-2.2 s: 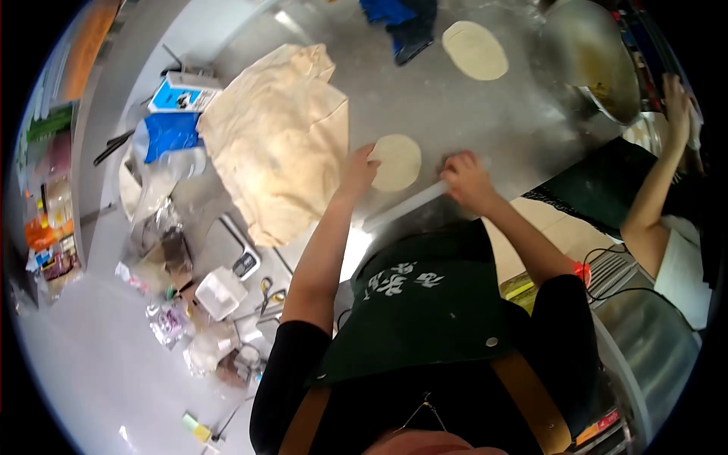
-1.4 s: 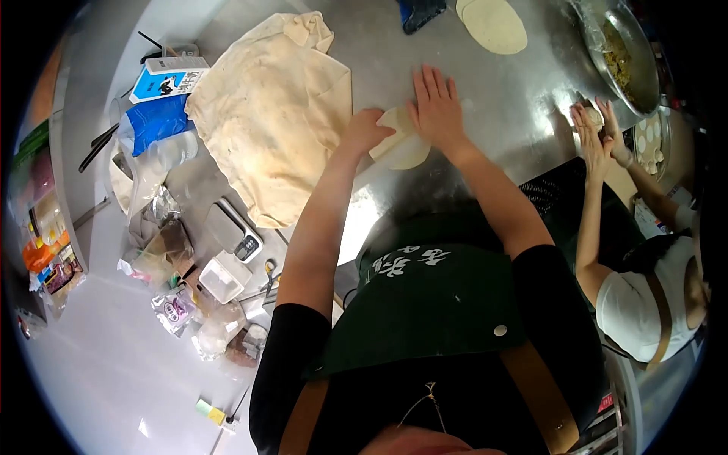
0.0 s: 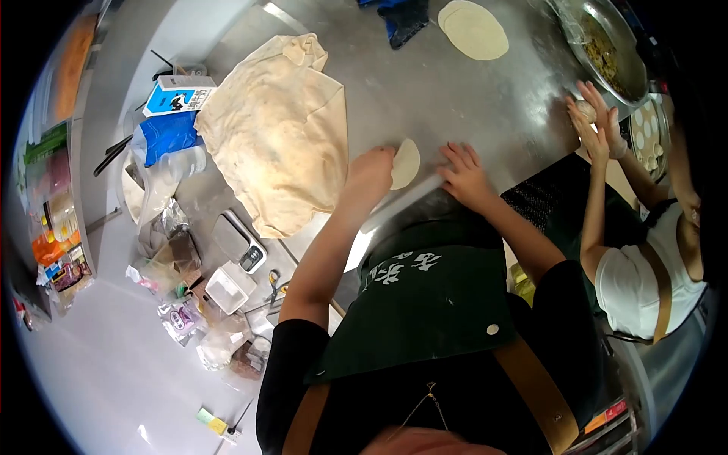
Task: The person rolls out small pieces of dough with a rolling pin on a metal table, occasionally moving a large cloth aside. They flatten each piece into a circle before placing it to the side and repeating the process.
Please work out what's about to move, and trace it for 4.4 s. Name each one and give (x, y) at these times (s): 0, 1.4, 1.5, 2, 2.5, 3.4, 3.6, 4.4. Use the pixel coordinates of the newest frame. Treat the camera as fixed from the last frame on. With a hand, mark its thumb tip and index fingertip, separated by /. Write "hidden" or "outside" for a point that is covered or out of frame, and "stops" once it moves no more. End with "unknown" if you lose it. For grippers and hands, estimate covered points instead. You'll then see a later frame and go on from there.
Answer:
white rolling pin: (414, 195) (422, 190) (416, 175) (409, 156) (437, 192) (420, 184) (432, 198) (409, 166)
left hand: (390, 169)/(390, 156) (384, 162)/(382, 151) (384, 160)/(380, 151) (388, 148)/(387, 140) (397, 163)/(394, 152) (395, 154)/(389, 145) (398, 163)/(393, 149) (384, 150)/(380, 142)
right hand: (445, 184)/(441, 168) (453, 179)/(448, 165) (441, 170)/(439, 153) (423, 137)/(426, 113) (458, 187)/(456, 175) (435, 166)/(434, 142) (458, 189)/(454, 176) (411, 135)/(413, 110)

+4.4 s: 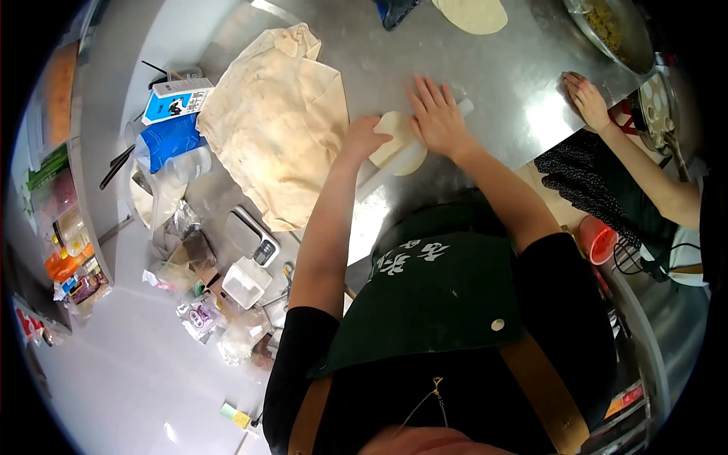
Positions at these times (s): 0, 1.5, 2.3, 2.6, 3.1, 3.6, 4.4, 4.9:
white rolling pin: (414, 149) (440, 174) (404, 129) (421, 170) (418, 159) (410, 132) (416, 157) (420, 165)
left hand: (387, 134)/(383, 126) (394, 146)/(392, 135) (384, 126)/(382, 117) (398, 136)/(389, 125) (384, 140)/(383, 128) (391, 129)/(390, 120) (380, 149)/(380, 135) (387, 143)/(386, 131)
right hand: (413, 117)/(413, 91) (459, 170)/(457, 158) (406, 107)/(411, 79) (448, 165)/(443, 142) (436, 132)/(435, 110) (417, 108)/(418, 82) (423, 130)/(426, 109) (427, 144)/(426, 117)

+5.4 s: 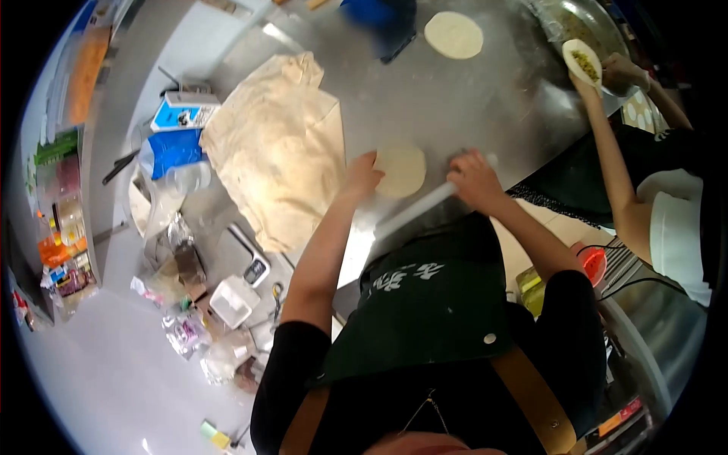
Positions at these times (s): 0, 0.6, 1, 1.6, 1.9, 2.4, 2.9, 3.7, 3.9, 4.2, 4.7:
white rolling pin: (437, 197) (400, 165) (421, 205) (406, 192) (398, 161) (420, 196) (403, 180) (419, 194) (409, 186) (397, 167) (432, 214)
left hand: (384, 171)/(384, 155) (391, 160)/(388, 151) (395, 172)/(391, 159) (380, 166)/(378, 156) (385, 157)/(384, 149) (375, 173)/(371, 165) (372, 159)/(373, 151) (372, 181)/(370, 165) (373, 176)/(370, 163) (372, 166)/(371, 158) (375, 178)/(367, 183)
right hand: (455, 193)/(453, 182) (411, 145)/(413, 119) (450, 196)/(445, 180) (426, 161)/(427, 138) (402, 138)/(405, 111) (447, 188)/(444, 172) (413, 136)/(417, 114) (445, 187)/(444, 170) (417, 156)/(421, 137) (408, 139)/(409, 114) (458, 203)/(456, 194)

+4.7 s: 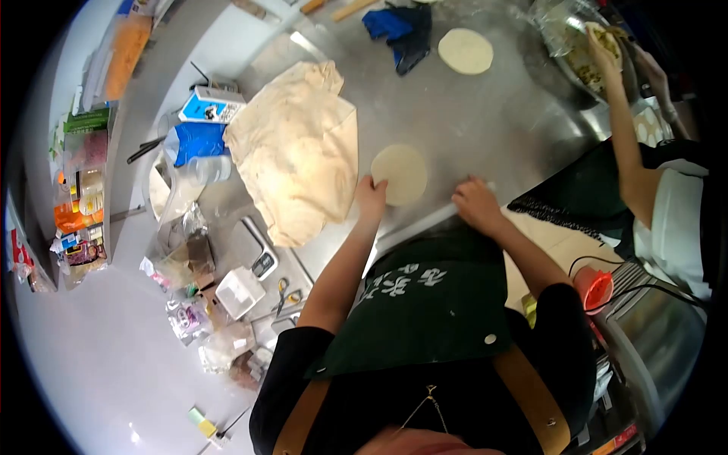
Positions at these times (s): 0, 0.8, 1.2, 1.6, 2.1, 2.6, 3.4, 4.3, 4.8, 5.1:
white rolling pin: (436, 217) (470, 207) (445, 165) (434, 145) (436, 143) (432, 147) (407, 122) (350, 99) stops
round piece of dough: (399, 174) (497, 65) stops
round piece of dough: hidden hidden hidden hidden hidden (318, 187) (358, 216) (355, 214) (337, 219) (337, 237)
large cream cloth: (295, 152) (295, 152) (295, 152) (295, 152) (294, 146) (292, 131) stops
left hand: (384, 181)/(376, 186) (462, 64)/(444, 47) (364, 210)/(359, 207) (313, 243)/(311, 244) (276, 193)/(277, 191) (317, 188)/(314, 188) (344, 220)/(341, 225) (340, 206)/(338, 214) (320, 224)/(319, 228) (318, 247)/(317, 250)
right hand: (461, 208)/(459, 199) (503, 224)/(511, 214) (475, 194)/(483, 186) (452, 180)/(466, 173) (449, 181)/(469, 180) (447, 183)/(464, 178) (424, 163)/(429, 145) outside (418, 150)/(420, 153) (395, 153)/(391, 148)

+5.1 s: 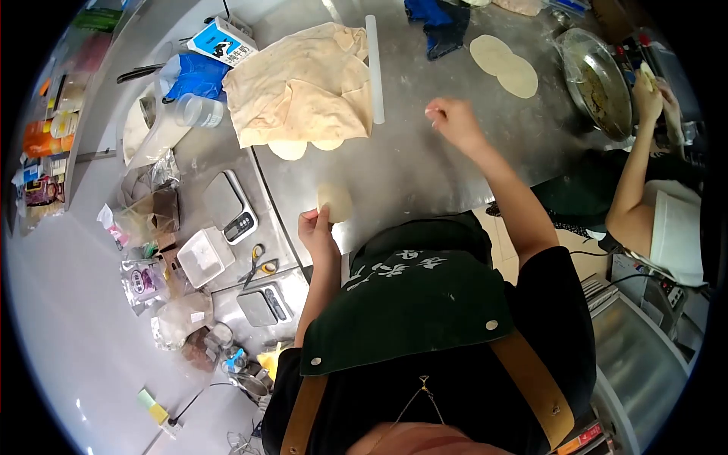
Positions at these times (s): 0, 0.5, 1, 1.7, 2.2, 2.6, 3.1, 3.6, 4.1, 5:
white rolling pin: (375, 68) (375, 68) (375, 68) (375, 68) (375, 68) (375, 68) (375, 68) (499, 148) (484, 166) (445, 138)
round piece of dough: (334, 202) (331, 201) (340, 181) (435, 172) (419, 160) (410, 154) (410, 140) (414, 139) (434, 127) (421, 139)
large cream cloth: (300, 89) (300, 89) (300, 89) (302, 86) (300, 89) (299, 107) stops
left hand: (322, 206)/(319, 210) (320, 208)/(317, 212) (329, 187)/(325, 191) (309, 107)/(297, 98) (259, 166)/(260, 158) (307, 195)/(305, 188) (332, 201)/(332, 198) (403, 134)/(393, 125) (430, 121)/(423, 116) (412, 132)/(416, 119)
right hand: (427, 123)/(423, 119) (412, 190)/(405, 188) (418, 151)/(411, 135) (430, 160)/(434, 160) (416, 151)/(420, 147) (416, 142)/(421, 139) (368, 69)/(377, 66) (488, 158)/(492, 160) (481, 183)/(486, 182) (441, 116)/(449, 101)

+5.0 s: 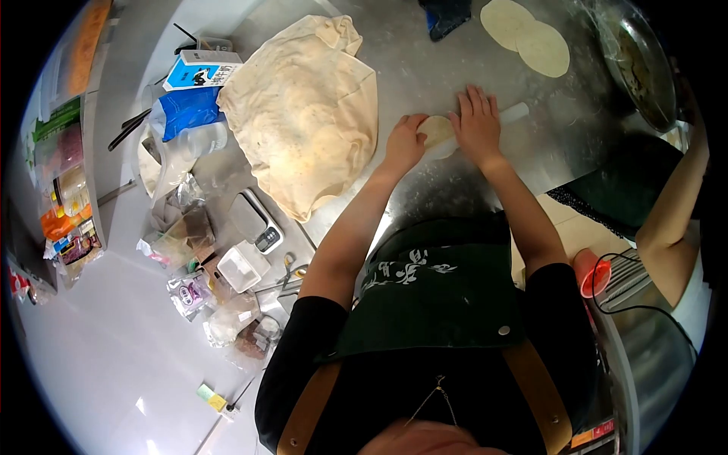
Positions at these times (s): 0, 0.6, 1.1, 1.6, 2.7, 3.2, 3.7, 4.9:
white rolling pin: (461, 140) (459, 139) (468, 161) (458, 154) (459, 162) (452, 161) (451, 144) (450, 159)
left hand: (422, 135)/(425, 118) (430, 125)/(427, 112) (417, 141)/(415, 132) (419, 138)/(416, 128) (415, 148)/(412, 135) (418, 139)/(414, 131) (423, 135)/(418, 128) (422, 132)/(419, 123)
right hand: (453, 114)/(461, 95) (458, 115)/(465, 90) (478, 168)/(474, 152) (458, 129)/(466, 109) (470, 168)/(468, 152) (454, 134)/(463, 111) (443, 122)/(456, 96) (451, 125)/(462, 102)

